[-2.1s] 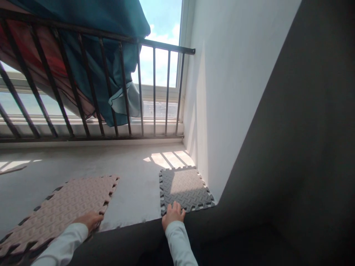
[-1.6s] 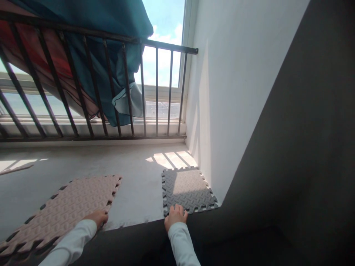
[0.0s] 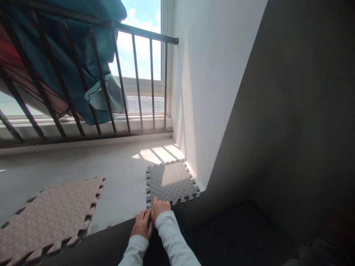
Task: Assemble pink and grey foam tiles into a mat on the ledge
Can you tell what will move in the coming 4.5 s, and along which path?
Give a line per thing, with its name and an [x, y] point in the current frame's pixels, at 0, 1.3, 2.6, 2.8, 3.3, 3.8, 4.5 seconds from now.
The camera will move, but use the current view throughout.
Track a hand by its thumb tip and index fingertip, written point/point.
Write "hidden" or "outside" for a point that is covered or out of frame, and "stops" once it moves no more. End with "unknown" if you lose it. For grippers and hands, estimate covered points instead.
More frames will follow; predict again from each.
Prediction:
grey foam tile: [171, 183] [170, 184] [169, 172] [140, 169] [42, 215] [47, 218] [54, 217]
left hand: [148, 220]/[152, 208] [156, 209]/[160, 211] [156, 195]/[154, 193] [102, 183]/[104, 180] outside outside outside
right hand: [154, 209]/[155, 201] [173, 209]/[178, 200] [165, 206]/[164, 192] [160, 206]/[160, 191] [160, 206]/[158, 195] stops

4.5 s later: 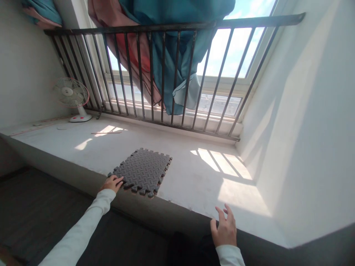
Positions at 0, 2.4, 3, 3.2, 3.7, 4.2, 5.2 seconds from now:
grey foam tile: [143, 170] hidden [143, 168] [142, 168] [141, 169] [166, 188] [225, 196]
right hand: [217, 217]/[216, 208] [218, 216]/[218, 208] [216, 216]/[216, 208] [217, 216]/[217, 208] [217, 216]/[217, 208] [199, 220]/[201, 201] [243, 225]/[252, 220]

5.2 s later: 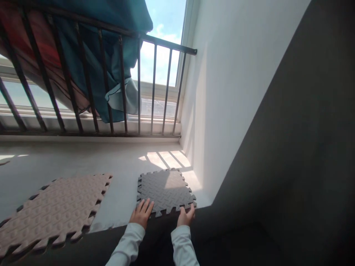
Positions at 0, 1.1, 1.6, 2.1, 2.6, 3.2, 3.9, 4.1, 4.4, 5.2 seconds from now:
grey foam tile: [165, 191] [179, 188] stops
pink foam tile: [58, 207] [58, 207] [58, 207] [53, 209] [88, 208] [136, 197] [125, 196] stops
right hand: [182, 208]/[189, 199] [169, 213]/[172, 203] [166, 215]/[170, 204] [166, 216]/[171, 203] [165, 216]/[170, 203] [167, 215]/[170, 203] [164, 222]/[168, 204] stops

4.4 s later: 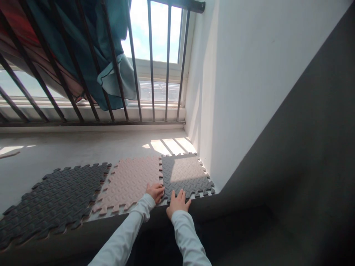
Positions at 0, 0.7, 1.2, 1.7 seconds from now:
left hand: [161, 195]/[165, 190] [163, 192]/[163, 183] [161, 187]/[162, 177] [164, 177]/[163, 169]
right hand: [170, 209]/[173, 191] [170, 206]/[173, 192] [171, 204]/[173, 192] [171, 201]/[173, 193]

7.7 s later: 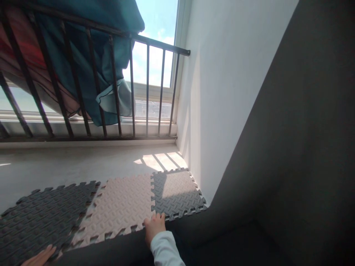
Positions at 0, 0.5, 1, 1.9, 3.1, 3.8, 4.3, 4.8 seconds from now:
grey foam tile: [44, 218] hidden hidden [165, 179] [166, 160] [168, 160] [166, 160] hidden
right hand: [147, 232]/[146, 225] [146, 233]/[148, 214] [150, 224]/[151, 212] [185, 208]/[187, 197] [180, 199]/[186, 190] stops

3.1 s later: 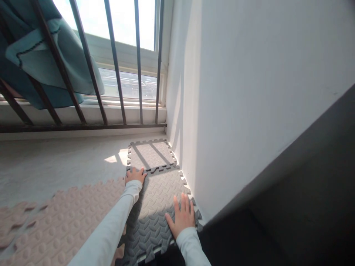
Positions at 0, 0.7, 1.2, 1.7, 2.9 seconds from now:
left hand: [145, 173]/[143, 169] [136, 175]/[140, 174] [172, 169]/[177, 165] unknown

